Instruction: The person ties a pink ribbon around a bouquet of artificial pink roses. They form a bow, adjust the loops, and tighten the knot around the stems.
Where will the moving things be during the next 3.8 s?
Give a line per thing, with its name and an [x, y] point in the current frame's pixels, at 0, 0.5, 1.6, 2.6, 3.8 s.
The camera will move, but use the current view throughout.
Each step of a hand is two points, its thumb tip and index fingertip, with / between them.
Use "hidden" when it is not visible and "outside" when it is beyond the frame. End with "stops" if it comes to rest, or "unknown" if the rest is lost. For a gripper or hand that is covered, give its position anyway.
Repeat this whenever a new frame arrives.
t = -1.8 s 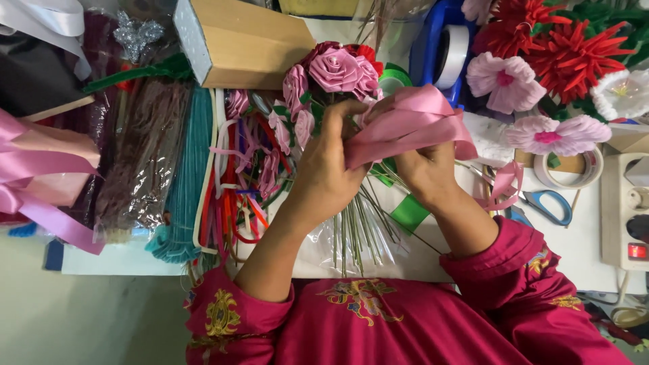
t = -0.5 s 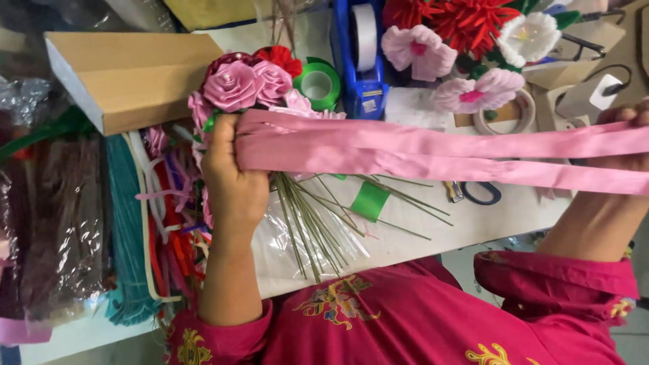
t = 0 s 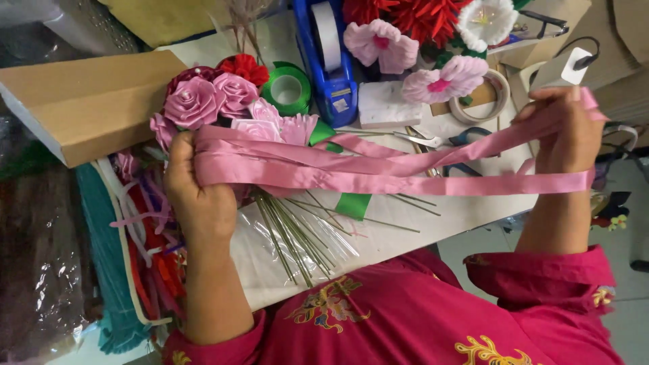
long pink satin ribbon: [355, 170] [337, 174] [297, 171] stops
left hand: [204, 156]/[213, 135] [213, 150]/[219, 144] [202, 144]/[216, 142] stops
right hand: [563, 89]/[533, 97] [486, 147]/[488, 166] [426, 162]/[427, 156] [444, 156]/[449, 139] [509, 176]/[503, 165]

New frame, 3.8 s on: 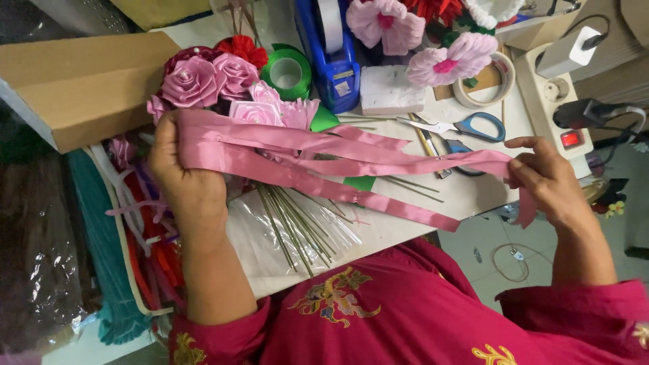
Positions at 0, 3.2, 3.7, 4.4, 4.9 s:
long pink satin ribbon: [299, 157] [284, 120] [261, 132] [277, 150] [269, 169]
left hand: [198, 126]/[210, 120] [273, 155]/[263, 145] [255, 138]/[248, 147] [258, 153]/[259, 135] [255, 161]/[253, 160]

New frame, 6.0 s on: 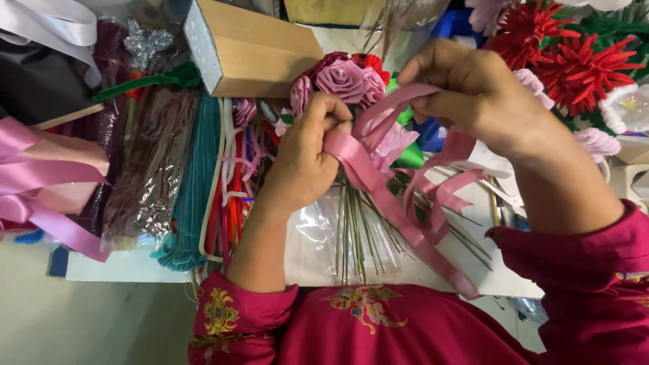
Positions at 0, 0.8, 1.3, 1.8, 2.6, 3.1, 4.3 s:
long pink satin ribbon: [373, 142] [373, 170] [356, 176] [354, 173] [357, 169] [353, 148] [354, 145]
left hand: [342, 136]/[345, 119] [340, 158]/[375, 140] [370, 150]/[375, 139] [367, 145]/[370, 134] [367, 163]/[369, 130] [340, 155]/[358, 126] [298, 108]/[313, 85]
right hand: [417, 106]/[401, 87] [432, 261]/[388, 220] [380, 196]/[381, 160] [361, 184]/[362, 185] [352, 197]/[366, 208] [367, 170]/[371, 168] [399, 140]/[384, 140]

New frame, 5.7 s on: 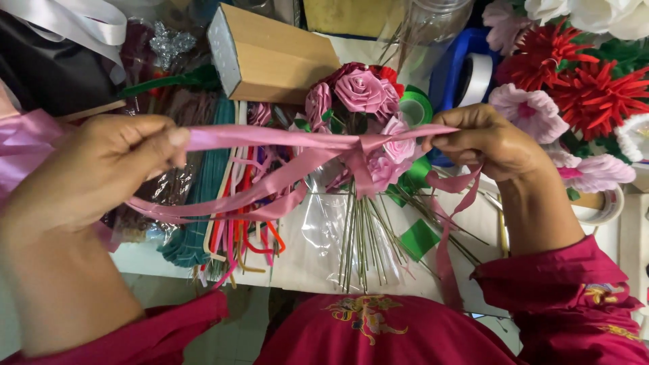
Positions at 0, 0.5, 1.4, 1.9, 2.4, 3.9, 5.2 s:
long pink satin ribbon: [340, 145] [339, 151] [350, 161] [353, 164] [347, 163] [353, 164] [355, 172]
purple bouquet in peach wrapping: [20, 147] [20, 147] [56, 152] [97, 119] [47, 157] [59, 161] outside
left hand: [184, 143]/[184, 177] [170, 128]/[169, 160] [60, 152]/[35, 112] [220, 129]/[178, 106] [162, 146]/[131, 117] [199, 189]/[195, 146] [57, 192]/[77, 145]
right hand: [440, 143]/[424, 147] [469, 152]/[463, 160] [475, 175]/[469, 175] [472, 176]/[468, 181] [469, 177]/[462, 180] [466, 176]/[459, 181] [463, 185]/[460, 192]

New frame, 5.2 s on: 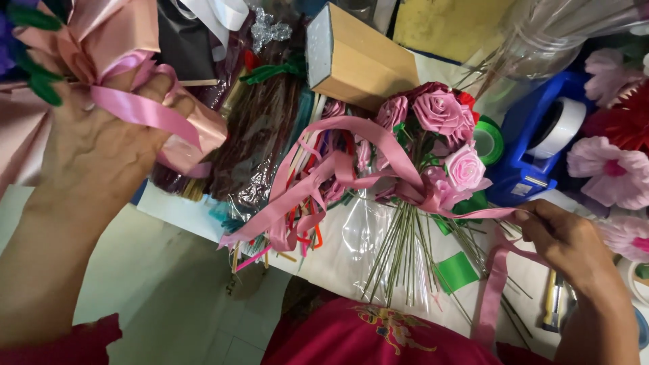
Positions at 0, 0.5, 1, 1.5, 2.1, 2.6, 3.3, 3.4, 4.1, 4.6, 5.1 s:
long pink satin ribbon: [408, 180] [408, 182] [408, 181] [409, 181] [407, 180] [407, 177] [409, 179] [408, 179] [410, 180] [411, 190] [397, 170]
purple bouquet in peach wrapping: [76, 76] [58, 77] [53, 43] [69, 55] [66, 70] [62, 66] [55, 76] [54, 78] [58, 73] [108, 89] [151, 99]
left hand: [154, 130]/[181, 95] [139, 125]/[167, 85] [145, 97]/[155, 61] [180, 131]/[186, 77] [163, 87]/[133, 74] [186, 73]/[101, 68] [136, 133]/[90, 113] [117, 137]/[91, 124] [159, 113]/[69, 130] [156, 151]/[119, 160] [381, 200]/[425, 182]
right hand: [520, 219]/[514, 227] [516, 217]/[509, 226] [509, 217]/[504, 224] [513, 220]/[508, 225] [507, 212]/[500, 221] [506, 210]/[498, 220] [507, 211]/[500, 222] [508, 212]/[501, 223] [506, 212]/[499, 221] [510, 214]/[504, 223] [510, 211]/[503, 225]

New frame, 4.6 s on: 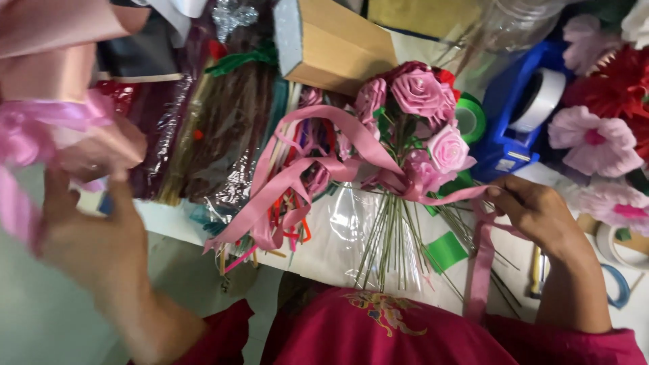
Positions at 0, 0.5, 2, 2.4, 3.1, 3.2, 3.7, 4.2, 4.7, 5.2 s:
long pink satin ribbon: [393, 176] [377, 157] [391, 170] [392, 160] [396, 168] [394, 168] [396, 174] [395, 172] [391, 162] [391, 165]
bouquet of pink artificial roses: [408, 157] [408, 157] [408, 157] [393, 148] stops
purple bouquet in peach wrapping: [46, 96] [95, 105] stops
left hand: [114, 160]/[72, 174] [361, 191]/[404, 170] [368, 155]/[355, 162] [364, 148]/[353, 148] [363, 184]/[354, 162] [363, 180]/[369, 156] [364, 151]/[366, 157] [363, 161]/[361, 155] [322, 146]/[320, 140] [358, 203]/[343, 143]
right hand: [492, 193]/[486, 202] [491, 191]/[485, 205] [507, 176]/[501, 185] [510, 174]/[507, 180] [513, 186]/[512, 193] [508, 189]/[505, 195] [504, 188]/[500, 196] [503, 187]/[500, 193] [511, 183]/[513, 191] [500, 185]/[500, 167]

